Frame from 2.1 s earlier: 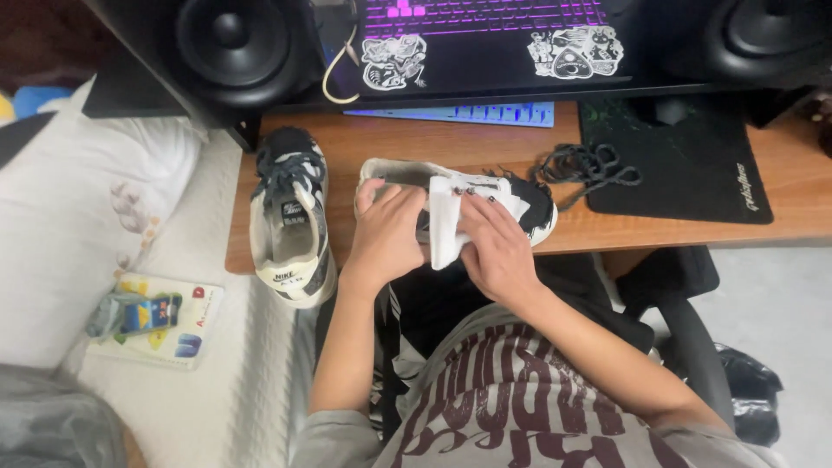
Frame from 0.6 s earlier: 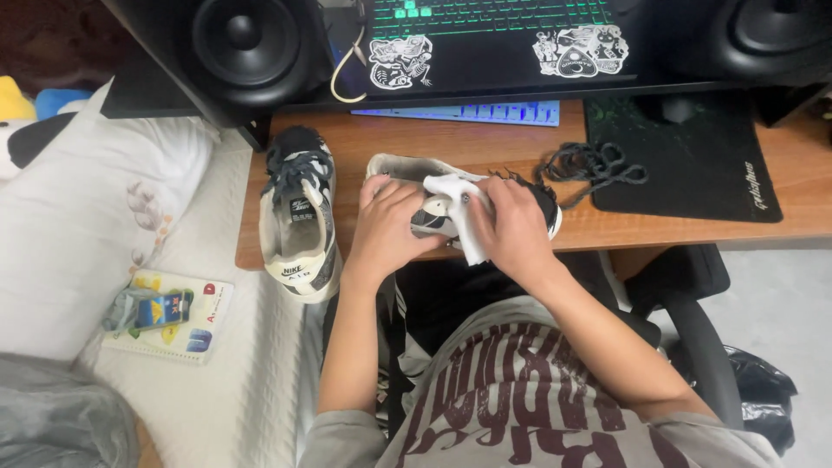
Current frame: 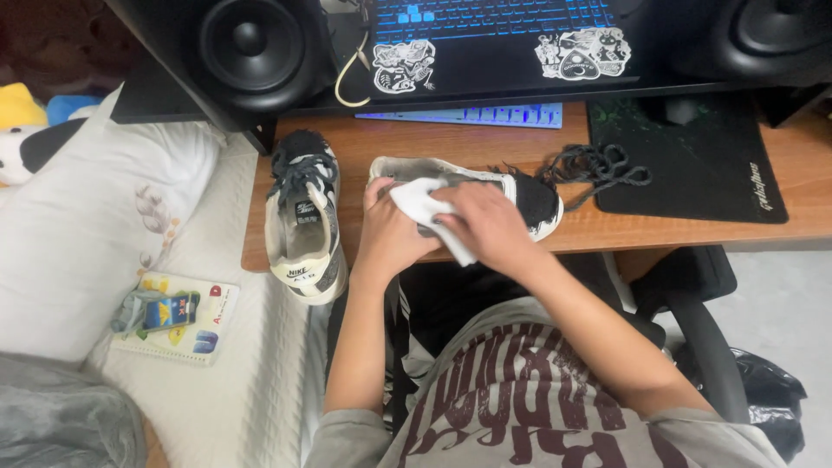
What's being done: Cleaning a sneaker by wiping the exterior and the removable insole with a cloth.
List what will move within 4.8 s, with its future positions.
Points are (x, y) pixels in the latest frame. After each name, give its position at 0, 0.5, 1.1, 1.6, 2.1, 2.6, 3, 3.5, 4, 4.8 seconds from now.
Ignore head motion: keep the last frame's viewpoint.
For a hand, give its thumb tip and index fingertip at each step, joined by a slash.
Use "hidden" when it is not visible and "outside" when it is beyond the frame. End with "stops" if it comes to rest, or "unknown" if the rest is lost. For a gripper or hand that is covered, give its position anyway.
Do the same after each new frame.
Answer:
white cloth: (430, 212) (439, 212) (440, 213) (467, 171) (437, 166) (457, 163) (448, 173) (443, 154) (489, 180) (461, 199)
left hand: (448, 237)/(430, 195) (441, 238)/(426, 205) (448, 242)/(428, 199) (453, 241)/(428, 213) (452, 242)/(435, 205) (450, 239)/(433, 203) (452, 240)/(434, 204) (452, 240)/(437, 207) (454, 239)/(435, 203) (448, 240)/(436, 210)
right hand: (437, 215)/(435, 195) (439, 219)/(451, 199) (446, 221)/(435, 191) (476, 178)/(488, 190) (451, 187)/(433, 175) (470, 185)/(467, 186) (463, 184)/(455, 174) (451, 169)/(440, 149) (505, 193)/(493, 175) (472, 216)/(457, 190)

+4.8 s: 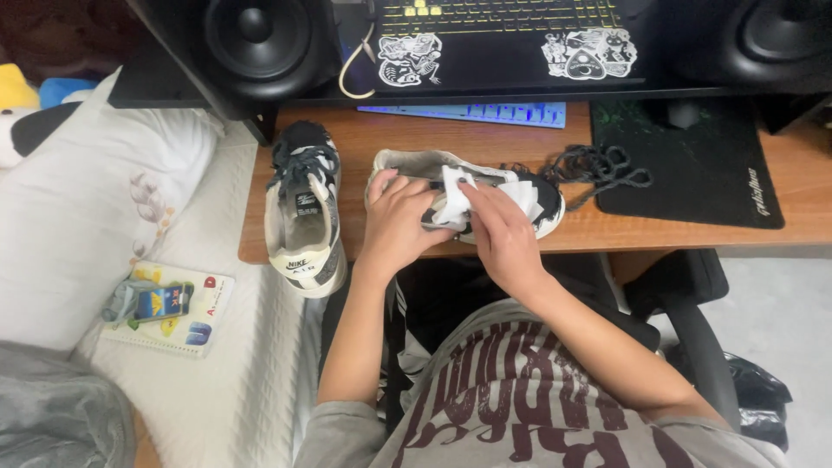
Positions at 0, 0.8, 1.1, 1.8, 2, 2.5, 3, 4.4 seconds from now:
white cloth: (465, 194) (505, 182) (505, 179) (543, 167) (568, 150) (535, 167) (512, 173) (471, 139)
off-white insole: hidden hidden hidden hidden hidden (481, 191) (410, 183) (403, 198)
left hand: (450, 235)/(439, 205) (453, 235)/(438, 203) (453, 236)/(440, 199) (456, 241)/(440, 202) (454, 184)/(431, 200) (460, 182)/(438, 157) (486, 175)/(481, 151) (488, 225)/(482, 169)
right hand: (476, 211)/(461, 185) (500, 199)/(477, 199) (525, 195)/(496, 182) (553, 175)/(550, 183) (585, 151)/(579, 161) (551, 159)/(534, 162) (529, 179)/(512, 162) (491, 139)/(465, 135)

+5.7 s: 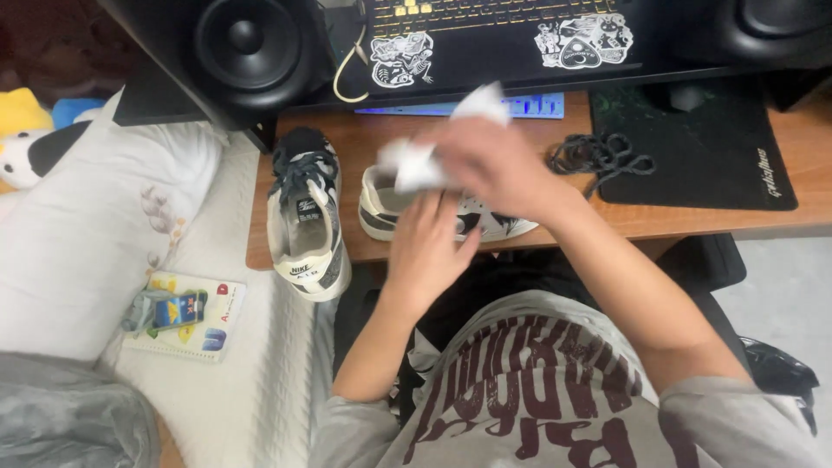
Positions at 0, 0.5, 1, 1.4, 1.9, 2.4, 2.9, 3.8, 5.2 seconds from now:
unlaced black and white sneaker: (455, 208) (456, 201) (457, 200) (456, 201) (458, 202) (484, 213) (483, 211) (482, 208) (449, 217)
white cloth: (435, 149) (485, 157) (495, 129) (501, 158) (511, 123) (464, 174) (539, 144) (544, 145) (494, 159)
off-white insole: (395, 200) (426, 193) (415, 197) (421, 197) (414, 198) (441, 196) (449, 199) (444, 199) hidden
left hand: (478, 233)/(462, 189) (441, 236)/(436, 216) (447, 235)/(436, 220) (447, 236)/(436, 221) (447, 234)/(440, 217) (465, 240)/(464, 213) (461, 240)/(453, 227) (465, 237)/(458, 222) (484, 246)/(468, 209)
right hand: (438, 158)/(426, 149) (495, 144)/(509, 149) (468, 182)/(475, 181) (524, 184)/(509, 176) (470, 183)/(472, 189) (476, 153)/(501, 165) (517, 229)/(516, 218) (531, 204)/(518, 206) (480, 187)/(502, 134)

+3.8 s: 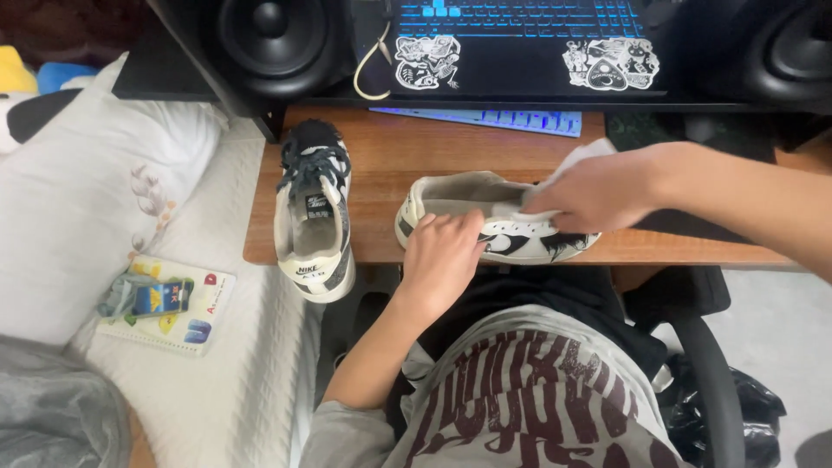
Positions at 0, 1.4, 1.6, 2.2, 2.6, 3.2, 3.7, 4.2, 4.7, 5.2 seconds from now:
unlaced black and white sneaker: (499, 221) (470, 229) (468, 233) (471, 237) (485, 230) (503, 219) (484, 210) (486, 211) (471, 187) (476, 189)
white cloth: (572, 164) (517, 173) (548, 167) (499, 177) (524, 108) (476, 163) (589, 133) (554, 268) (547, 218) (546, 220)
off-white insole: (462, 208) hidden (468, 233) (470, 243) (485, 236) (523, 231) (536, 225) (528, 228) (514, 196) (497, 198)
left hand: (479, 248)/(474, 233) (506, 263)/(496, 224) (469, 249)/(447, 210) (447, 213)/(453, 191) (458, 228)/(451, 186) (500, 233)/(476, 206) (517, 226)/(514, 216) (511, 261)/(535, 203) (511, 222)/(505, 191) (467, 209)/(485, 171)
right hand: (554, 223)/(537, 223) (501, 200)/(528, 149) (539, 187)/(557, 140) (494, 190)/(486, 146) (514, 119)/(529, 124) (488, 161)/(465, 154) (553, 149)/(562, 107) (532, 280)/(545, 249) (531, 243)/(537, 213) (528, 247)/(535, 216)

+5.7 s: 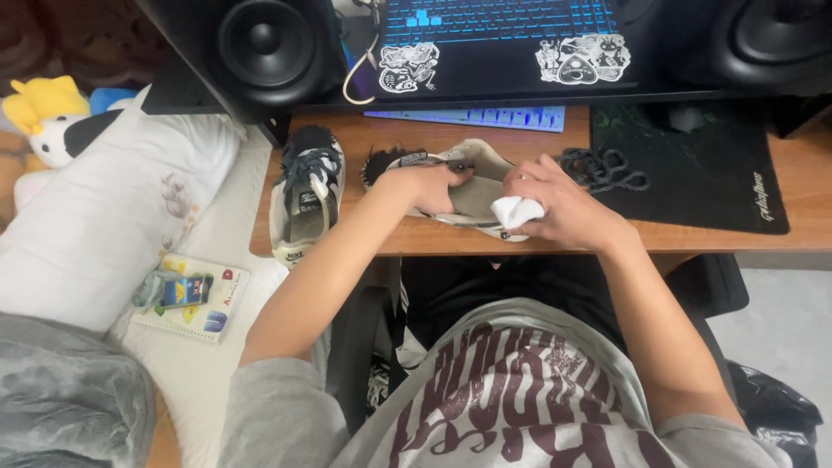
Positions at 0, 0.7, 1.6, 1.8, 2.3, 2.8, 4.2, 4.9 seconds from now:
unlaced black and white sneaker: (458, 187) (447, 189) (445, 186) (446, 186) (444, 190) (443, 190) (443, 181) (445, 172)
white cloth: (517, 212) (512, 240) (511, 248) (510, 250) (507, 261) (507, 261) (522, 228) (514, 210)
off-white insole: (473, 196) (475, 197) (474, 200) (474, 200) (478, 206) (477, 208) (463, 203) (451, 180)
left hand: (455, 215)/(472, 181) (452, 218)/(465, 174) (451, 216)/(467, 176) (451, 212)/(465, 181) (449, 213)/(450, 200) (437, 211)/(450, 200) (444, 178)/(445, 178) (439, 184)/(460, 153)
right hand: (504, 239)/(508, 210) (504, 245)/(498, 227) (505, 241)/(499, 235) (506, 245)/(497, 237) (505, 248)/(491, 241) (499, 246)/(496, 244) (501, 244)/(504, 212) (485, 225)/(493, 189)

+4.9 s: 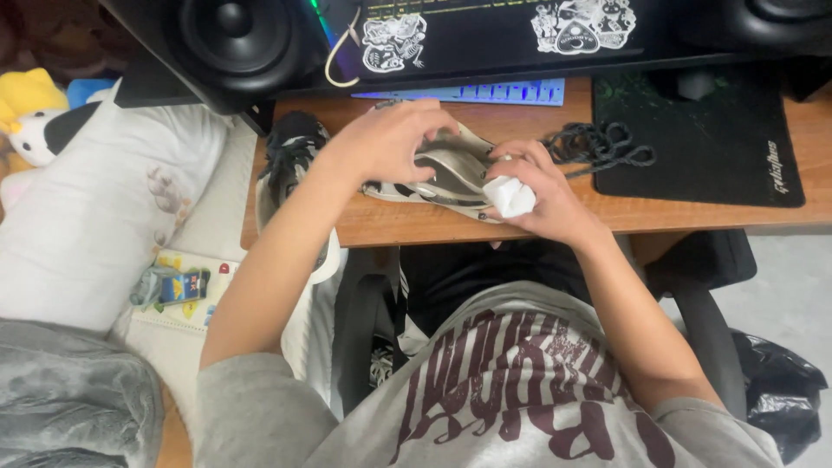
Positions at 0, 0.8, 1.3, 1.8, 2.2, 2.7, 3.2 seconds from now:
unlaced black and white sneaker: (429, 166) (450, 161) (417, 165) (384, 168) stops
white cloth: (510, 196) (482, 217) (456, 222) (615, 190) (531, 242) (508, 245) (417, 270)
off-white insole: (442, 166) (443, 117) (368, 141) (547, 171) (478, 246) (488, 278) (443, 263)
left hand: (429, 171)/(450, 137) (427, 125)/(438, 121) (358, 173)/(362, 150) (488, 250)/(507, 269) (464, 227)/(488, 179) (455, 222)/(505, 202) (378, 226)/(459, 185)
right hand: (479, 213)/(486, 175) (450, 216)/(498, 192) (426, 232)/(450, 190) (567, 213)/(588, 174) (501, 277)/(494, 254) (515, 243)/(528, 232) (430, 291)/(422, 290)

